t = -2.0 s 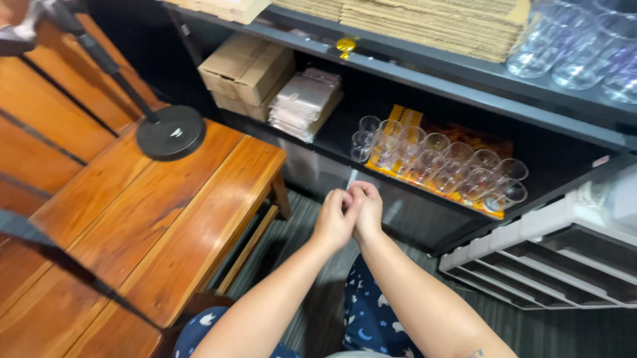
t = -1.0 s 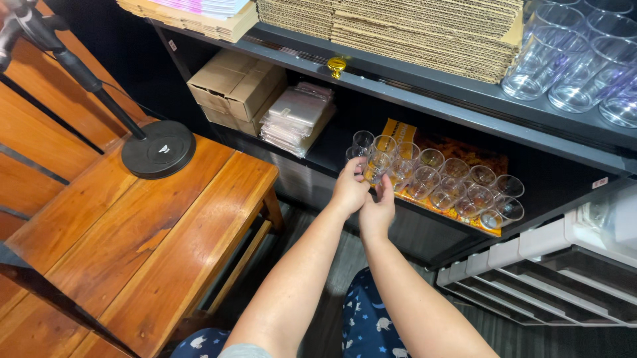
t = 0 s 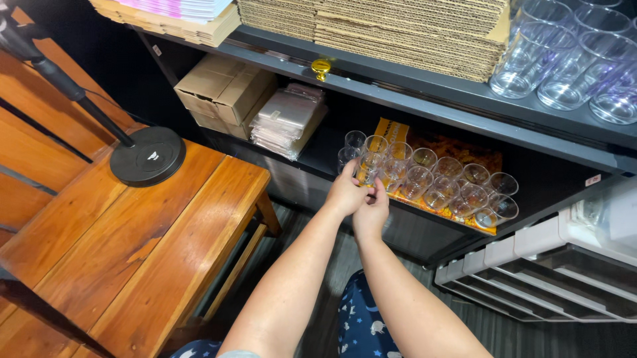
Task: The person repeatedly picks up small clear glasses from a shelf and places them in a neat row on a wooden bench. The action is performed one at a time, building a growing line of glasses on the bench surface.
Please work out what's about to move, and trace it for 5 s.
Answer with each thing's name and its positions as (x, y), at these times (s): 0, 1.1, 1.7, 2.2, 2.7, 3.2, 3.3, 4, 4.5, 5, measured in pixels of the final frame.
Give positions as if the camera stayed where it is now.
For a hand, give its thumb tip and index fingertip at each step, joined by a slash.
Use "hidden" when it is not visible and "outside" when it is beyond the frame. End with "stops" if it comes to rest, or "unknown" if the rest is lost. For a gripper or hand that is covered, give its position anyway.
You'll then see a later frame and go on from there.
small clear glass: (370, 168) (342, 186) (219, 189) (183, 160) (180, 152) stops
left hand: (372, 191)/(359, 158) (352, 202)/(329, 181) (222, 205)/(202, 189) (187, 174)/(169, 161) (185, 167)/(171, 159) (188, 173)/(168, 160) (190, 173)/(169, 161) (270, 194)/(262, 177) (328, 179)/(325, 168) (340, 172)/(329, 153)
right hand: (359, 189)/(378, 178) (339, 197)/(356, 180) (220, 201)/(232, 177) (182, 170)/(187, 150) (181, 166)/(183, 143) (188, 172)/(186, 147) (189, 174)/(187, 148) (258, 198)/(265, 175) (343, 191)/(358, 172) (337, 187)/(358, 165)

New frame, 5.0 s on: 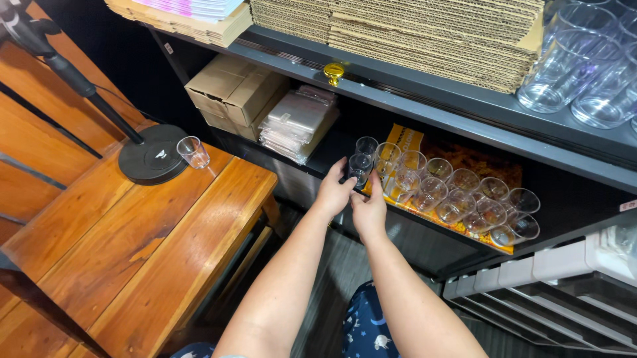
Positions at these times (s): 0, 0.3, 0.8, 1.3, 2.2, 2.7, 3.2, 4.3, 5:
small clear glass: (358, 170) (359, 168) (346, 175) (317, 181) (228, 164) (217, 159) (215, 157) stops
left hand: (356, 179)/(346, 158) (359, 180)/(349, 156) (350, 187)/(335, 162) (321, 200)/(300, 171) (231, 181)/(205, 161) (223, 174)/(196, 157) (220, 176)/(193, 156) (218, 180)/(196, 162) (219, 181)/(197, 163)
right hand: (353, 194)/(375, 172) (353, 194)/(371, 171) (342, 199)/(361, 173) (316, 208)/(330, 178) (228, 184)/(231, 155) (218, 179)/(221, 149) (218, 180)/(219, 150) (216, 181)/(218, 155) (217, 182)/(216, 157)

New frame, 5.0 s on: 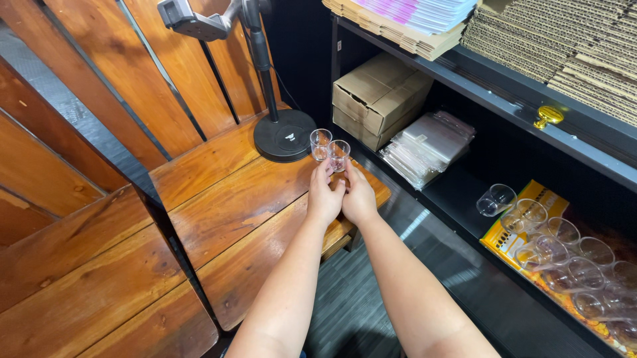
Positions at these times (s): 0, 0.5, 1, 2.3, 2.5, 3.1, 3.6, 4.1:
small clear glass: (541, 254) (541, 254) (541, 254) (534, 251) (535, 251) (527, 251) (517, 247) (445, 210)
left hand: (342, 184)/(327, 159) (343, 183)/(327, 161) (378, 210)/(377, 201) (554, 279)/(543, 240) (550, 279)/(541, 240) (534, 277)/(528, 241) (525, 276)/(514, 236) (455, 237)/(434, 199)
right hand: (342, 184)/(348, 159) (341, 184)/(351, 162) (379, 213)/(380, 200) (518, 276)/(553, 270) (522, 276)/(556, 271) (520, 274)/(554, 267) (509, 271)/(543, 263) (446, 235)/(465, 214)

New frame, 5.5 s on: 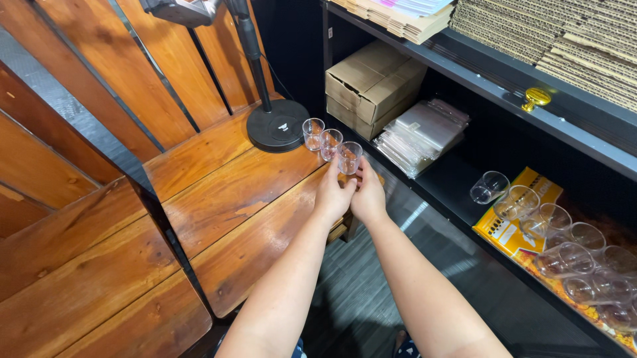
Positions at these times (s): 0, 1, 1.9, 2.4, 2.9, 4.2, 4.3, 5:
small clear glass: (563, 262) (563, 262) (563, 262) (563, 262) (563, 262) (534, 266) (530, 264) (429, 219)
left hand: (357, 181)/(337, 154) (357, 182)/(335, 153) (385, 224)/(378, 200) (492, 283)/(502, 274) (552, 281)/(540, 244) (544, 294)/(530, 250) (536, 292)/(522, 247) (438, 244)/(418, 208)
right hand: (346, 186)/(362, 158) (351, 186)/(365, 158) (387, 226)/(394, 197) (495, 294)/(516, 275) (523, 290)/(568, 287) (522, 284)/(563, 280) (509, 281)/(557, 278) (430, 242)/(452, 221)

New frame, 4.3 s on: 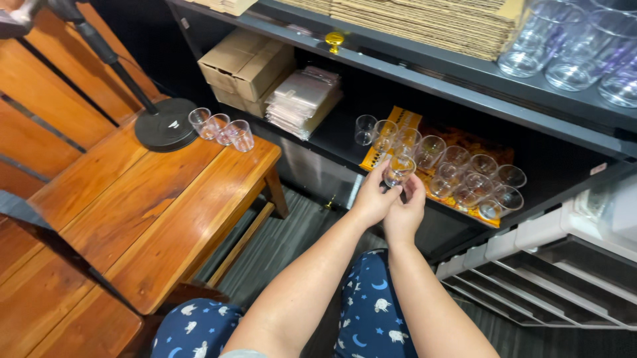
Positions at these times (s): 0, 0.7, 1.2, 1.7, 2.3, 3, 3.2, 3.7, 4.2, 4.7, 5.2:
small clear glass: (399, 171) (319, 159) (266, 150) (256, 148) (257, 148) stops
small clear glass: (365, 130) (365, 130) (365, 130) (365, 130) (365, 130) (365, 130) (365, 130) (365, 130) (371, 135) (359, 143) (354, 147)
left hand: (403, 188)/(390, 160) (325, 175)/(306, 152) (274, 165)/(251, 146) (262, 162)/(239, 146) (263, 164)/(240, 145) (262, 165)/(238, 147) (253, 169)/(229, 157) (332, 151)/(328, 143) (371, 136)/(368, 118) (353, 154)/(356, 132) (345, 164)/(347, 136)
right hand: (385, 187)/(414, 173) (321, 176)/(333, 154) (267, 167)/(274, 143) (256, 163)/(263, 141) (254, 164)/(261, 140) (259, 168)/(267, 140) (274, 166)/(289, 140) (335, 163)/(361, 147) (357, 159)/(379, 145) (353, 163)/(374, 145) (350, 166)/(369, 143)

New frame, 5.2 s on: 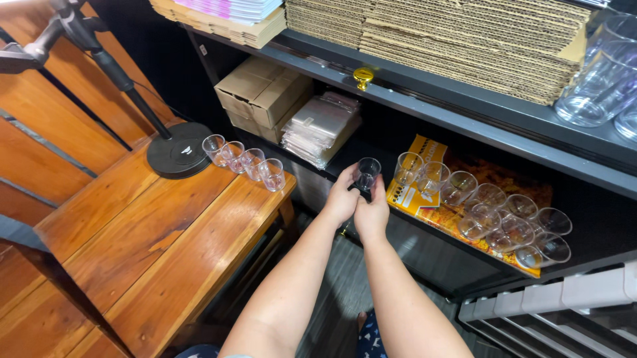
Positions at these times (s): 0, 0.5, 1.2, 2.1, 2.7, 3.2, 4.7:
small clear glass: (365, 175) (348, 175) (213, 182) (198, 170) (194, 169) (194, 168) (200, 164)
left hand: (356, 193)/(358, 163) (344, 192)/(337, 165) (216, 202)/(192, 180) (210, 186)/(189, 168) (208, 187)/(184, 171) (209, 188)/(186, 172) (350, 201)/(352, 194)
right hand: (361, 196)/(382, 172) (347, 199)/(362, 173) (217, 209)/(226, 177) (198, 188)/(206, 161) (196, 194)/(208, 163) (197, 196)/(210, 164) (353, 205)/(369, 185)

